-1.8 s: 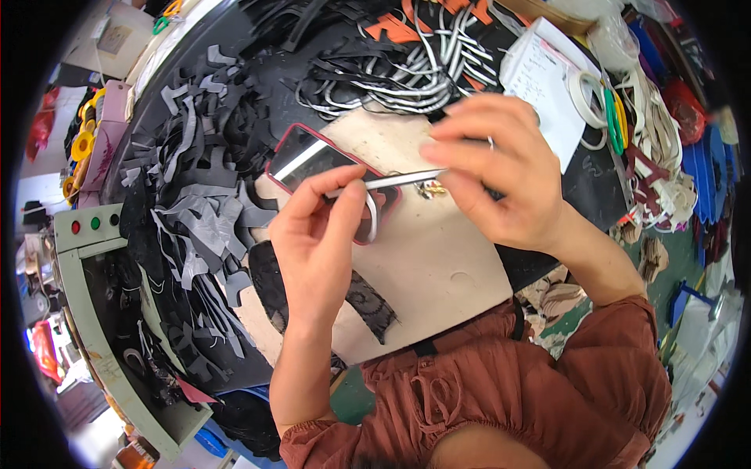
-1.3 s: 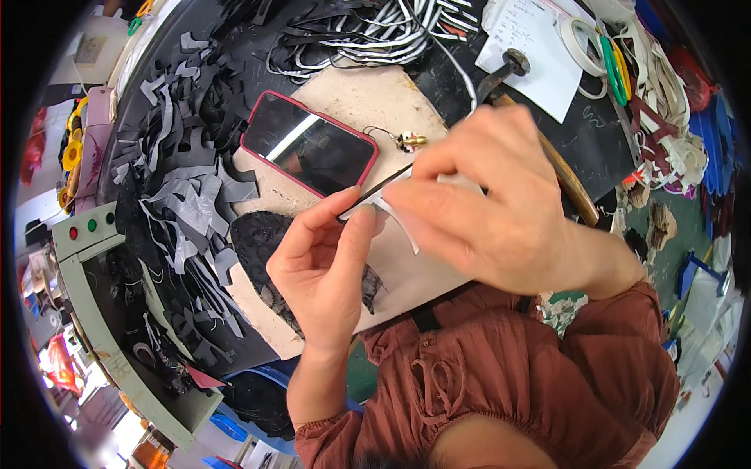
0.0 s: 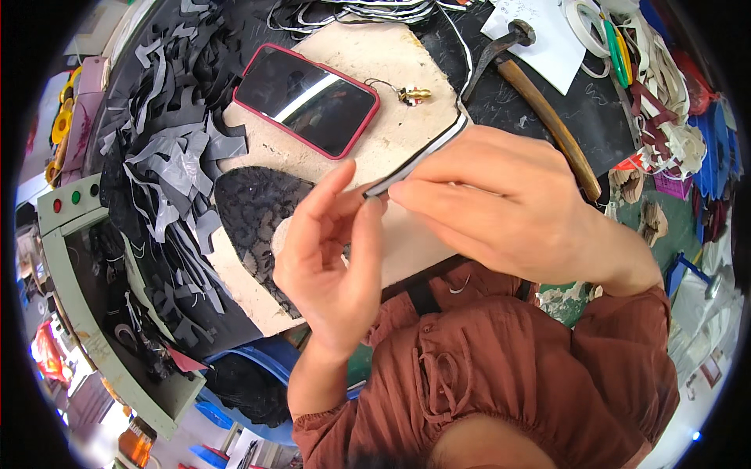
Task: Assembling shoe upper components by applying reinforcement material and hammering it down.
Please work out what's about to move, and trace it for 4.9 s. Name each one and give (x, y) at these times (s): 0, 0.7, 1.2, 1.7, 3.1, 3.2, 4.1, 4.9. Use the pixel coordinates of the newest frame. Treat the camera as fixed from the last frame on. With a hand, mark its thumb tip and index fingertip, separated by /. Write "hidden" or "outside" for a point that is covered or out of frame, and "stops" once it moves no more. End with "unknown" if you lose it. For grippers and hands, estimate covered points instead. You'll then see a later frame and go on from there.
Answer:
black adhesive trim strip: (434, 143) (382, 237) (386, 224) (371, 150) (135, 314) (143, 314) (204, 312) (252, 273)
white backing paper strip: (428, 152) (515, 184) hidden hidden hidden hidden hidden hidden
left hand: (366, 210)/(341, 166) (271, 271)/(269, 252) (212, 291)/(212, 276) (361, 185)/(354, 169) (66, 356)/(51, 324) unknown
right hand: (432, 237)/(414, 202) (609, 109)/(592, 108) unknown

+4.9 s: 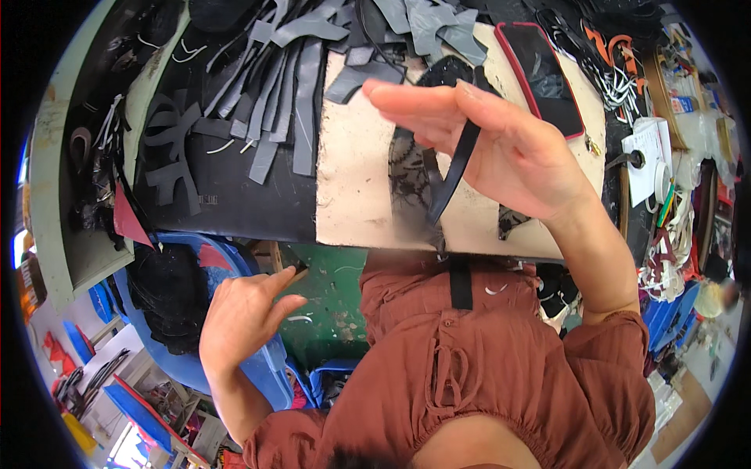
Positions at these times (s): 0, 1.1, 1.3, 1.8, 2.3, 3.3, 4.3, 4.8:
black lace shoe upper: (444, 75) (444, 75) (444, 75) (422, 157) (410, 165) stops
black adhesive trim strip: (461, 158) (477, 143) (502, 131) (443, 156) (431, 165) (426, 172) (419, 174) (420, 172)
left hand: (287, 293)/(288, 276) (434, 202)/(406, 151) (397, 214)/(401, 183) (390, 214)/(406, 199) (390, 215)/(402, 202) (410, 262)/(411, 246) (413, 258)/(415, 242) (430, 276)/(427, 241)
right hand: (471, 75)/(372, 106) (450, 205)/(445, 182) (480, 196)/(482, 184) (441, 244)/(445, 242) (437, 239)/(445, 241) (434, 231)/(441, 233) (454, 256)/(476, 255) (453, 251)/(469, 257)

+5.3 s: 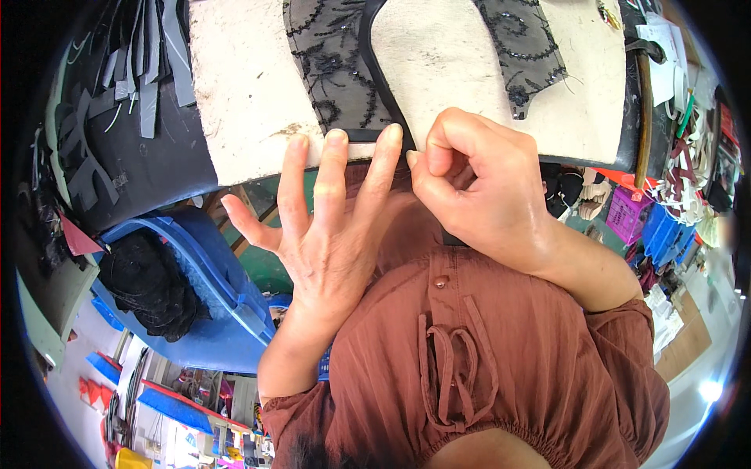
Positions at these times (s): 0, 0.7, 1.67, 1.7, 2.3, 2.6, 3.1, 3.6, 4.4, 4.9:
black lace shoe upper: (326, 35) (326, 35) (333, 11) (331, 10) outside stops
black adhesive trim strip: (366, 41) (382, 45) (385, 67) (384, 65) (379, 21) (367, 24) (390, 21) outside (405, 1) (419, 23)
left hand: (397, 191)/(388, 142) (398, 201)/(394, 143) (403, 149)/(406, 123) (403, 150)/(406, 123) (398, 138)/(380, 67) (394, 139)/(377, 62) (356, 77)/(356, 49) (341, 81)/(335, 45) outside (342, 87)/(354, 2)
right hand: (422, 163)/(442, 162) (398, 89)/(408, 73) (405, 28)/(409, 13) (403, 31)/(407, 17) (396, 11)/outside (387, 6)/outside (451, 30)/outside (456, 83)/(419, 43) (410, 94)/(408, 65) (518, 98)/(480, 8)

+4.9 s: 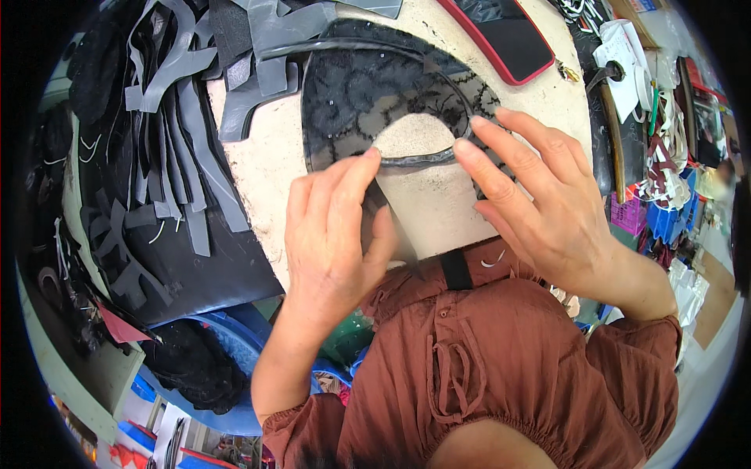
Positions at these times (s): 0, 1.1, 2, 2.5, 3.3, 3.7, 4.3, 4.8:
black lace shoe upper: (387, 82) (387, 82) (387, 82) (387, 82) (368, 98) (383, 91) (382, 93) (390, 90)
black adhesive trim strip: (422, 159) (411, 168) (371, 162) (382, 148) (403, 130) (419, 125) (435, 124) (434, 126)
left hand: (370, 211)/(372, 153) (378, 230)/(360, 169) (374, 230)/(365, 190) (368, 230)/(370, 174) (374, 204)/(379, 153) (364, 191)/(386, 143) (399, 177)/(410, 126) (397, 179)/(408, 129)
right hand: (501, 199)/(466, 147) (540, 170)/(536, 98) (385, 141)/(399, 132) (421, 140)/(426, 133) (441, 113)/(444, 117) (464, 138)/(473, 129) (511, 118)/(502, 114) (560, 160)/(524, 154)

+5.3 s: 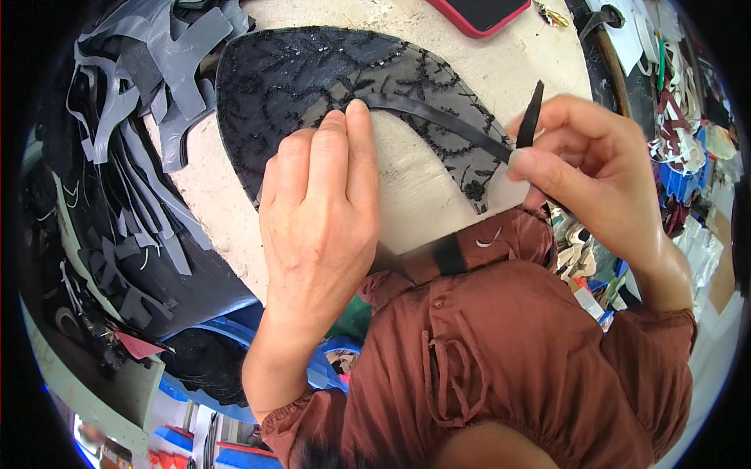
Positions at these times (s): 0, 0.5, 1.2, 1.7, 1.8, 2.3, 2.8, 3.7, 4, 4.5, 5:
black lace shoe upper: (315, 73) (315, 69) (316, 75) (300, 76) stops
black adhesive trim strip: (385, 102) (391, 109) (379, 106) (372, 106) (373, 106) (367, 105) (370, 102) (368, 108) stops
left hand: (346, 171)/(349, 111) (351, 168)/(359, 107) (364, 170)/(392, 105) (394, 160)/(387, 105) (402, 157)/(388, 106) (414, 149)/(384, 107) (453, 182)/(389, 107) (458, 190)/(383, 111) (455, 188)/(381, 112) (452, 192)/(380, 111) (454, 187)/(381, 103)
right hand: (517, 158)/(516, 145) (480, 195)/(489, 197) (487, 214)/(497, 213) (479, 216)/(489, 215) (479, 215)/(493, 214) (478, 215)/(499, 214) (479, 209)/(497, 209) (501, 139)/(516, 135) (503, 124)/(510, 115) (509, 196)/(477, 170) (507, 198)/(473, 173)

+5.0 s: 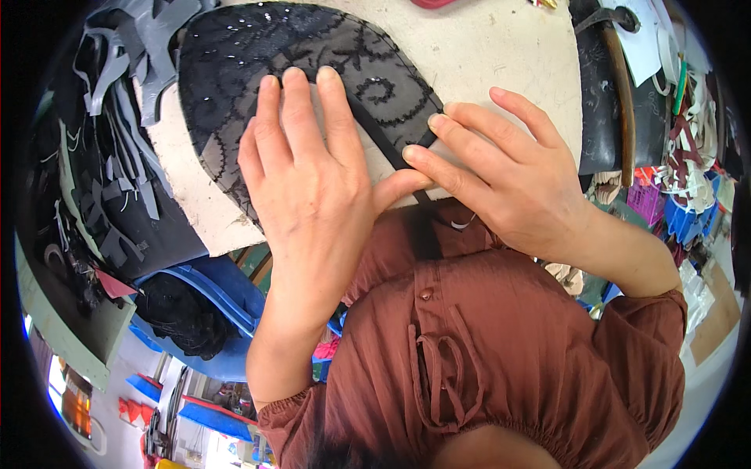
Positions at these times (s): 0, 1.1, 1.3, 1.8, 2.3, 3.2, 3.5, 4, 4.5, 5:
black lace shoe upper: (276, 45) (172, 99) (83, 198) (83, 198) (83, 198) (335, 170) hidden hidden outside (277, 12)
black adhesive trim strip: (311, 73) (292, 99) (282, 99) (282, 99) (282, 99) (398, 198) hidden hidden (267, 42) (288, 38)
dark grey U-shaped reinforcement piece: (94, 217) (94, 217) (94, 217) (106, 184) (41, 273) outside (435, 334) (354, 59) (246, 168) (246, 168)
left hand: (404, 165)/(328, 72) (320, 183)/(275, 133) (146, 179)/(133, 164) (79, 198)/(74, 203) unknown
right hand: (459, 184)/(418, 150) (353, 93)/(295, 76) (401, 28)/(336, 13) outside unknown

